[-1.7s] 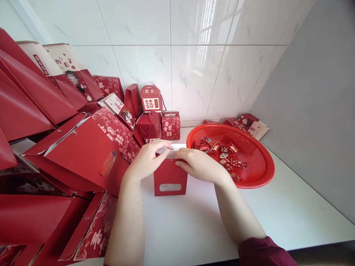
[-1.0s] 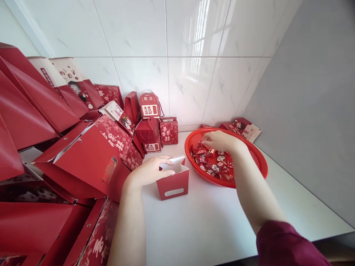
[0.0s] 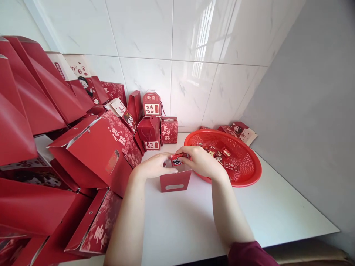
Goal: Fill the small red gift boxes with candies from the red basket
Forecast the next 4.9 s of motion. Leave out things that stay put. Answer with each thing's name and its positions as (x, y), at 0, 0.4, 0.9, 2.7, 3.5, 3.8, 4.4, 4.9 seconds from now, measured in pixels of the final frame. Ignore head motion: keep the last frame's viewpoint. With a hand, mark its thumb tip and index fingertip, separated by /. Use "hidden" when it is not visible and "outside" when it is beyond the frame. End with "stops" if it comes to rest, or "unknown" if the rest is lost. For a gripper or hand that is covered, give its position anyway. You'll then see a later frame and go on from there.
small red gift box with window and white flap: (175, 177) (176, 175) (175, 176) (178, 173) (177, 174) (178, 175) (179, 171) (180, 172)
red and white wrapped candy: hidden hidden hidden hidden (194, 146) (193, 145) (186, 142) (180, 142)
left hand: (179, 170)/(181, 158) (179, 167)/(180, 163) (177, 169)/(182, 156) (179, 165)/(180, 161) (180, 166)/(182, 162) (180, 170)/(182, 162) (185, 158)/(183, 148) (178, 145)/(183, 149)
right hand: (183, 157)/(177, 157) (180, 161)/(175, 162) (170, 165)/(172, 173) unknown

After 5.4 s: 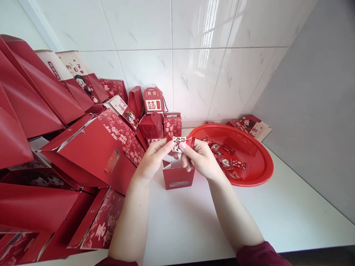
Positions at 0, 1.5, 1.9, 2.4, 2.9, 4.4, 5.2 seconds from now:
red and white wrapped candy: (179, 143) (195, 134) (193, 136) (194, 135) (185, 139) hidden hidden
left hand: (174, 141)/(178, 150) (173, 153)/(177, 153) (174, 164)/(179, 153) (172, 160)/(178, 152) (171, 162)/(178, 154) (171, 161)/(177, 153) (175, 167)/(172, 169)
right hand: (181, 144)/(181, 155) (196, 137)/(196, 133) (200, 135)/(197, 131) (205, 135)/(209, 136) (193, 140)/(195, 140) (238, 159)/(230, 155) (239, 176)/(233, 174)

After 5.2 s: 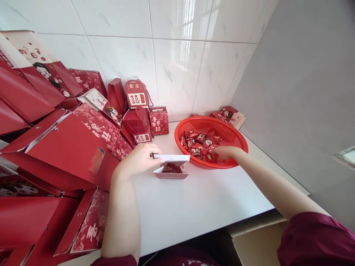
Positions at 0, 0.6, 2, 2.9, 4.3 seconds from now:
small red gift box with window and white flap: (171, 167) (162, 163) (158, 159) (158, 160) (158, 162)
left hand: (164, 159)/(162, 162) (157, 150)/(156, 150) (158, 150)/(156, 154) stops
right hand: (222, 162)/(217, 161) (211, 146)/(211, 147) (152, 163)/(157, 167) (153, 163)/(157, 166) (155, 167)/(158, 168)

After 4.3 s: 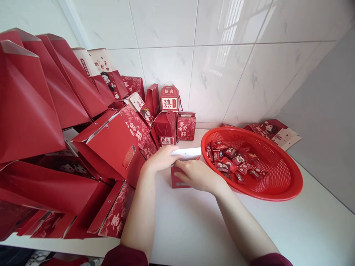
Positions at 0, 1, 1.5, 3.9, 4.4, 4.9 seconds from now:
small red gift box with window and white flap: (182, 168) (188, 169) (187, 169) (185, 177) (185, 175) (187, 174)
larger plain red gift box with window: (27, 105) (27, 105) (27, 105) (27, 105) (10, 104) (24, 145)
left hand: (184, 157)/(180, 159) (180, 149)/(180, 151) (179, 150)/(181, 151) unknown
right hand: (179, 172)/(182, 174) (257, 156)/(255, 158) (207, 167)/(202, 165) (195, 180)/(186, 171) stops

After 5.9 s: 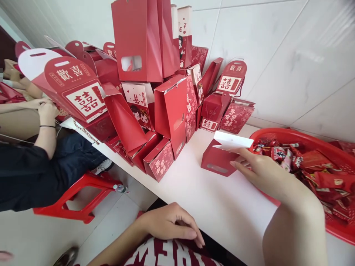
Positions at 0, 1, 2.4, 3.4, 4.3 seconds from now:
small red gift box with window and white flap: (222, 156) (240, 137) (251, 159) hidden (231, 149)
left hand: (198, 235)/(207, 244) (205, 159)/(208, 164) (233, 166)/(256, 163) unknown
right hand: (234, 161)/(228, 152) (204, 160)/(195, 145) (276, 151)/(264, 158) (276, 155)/(261, 152) (243, 147)/(237, 147)

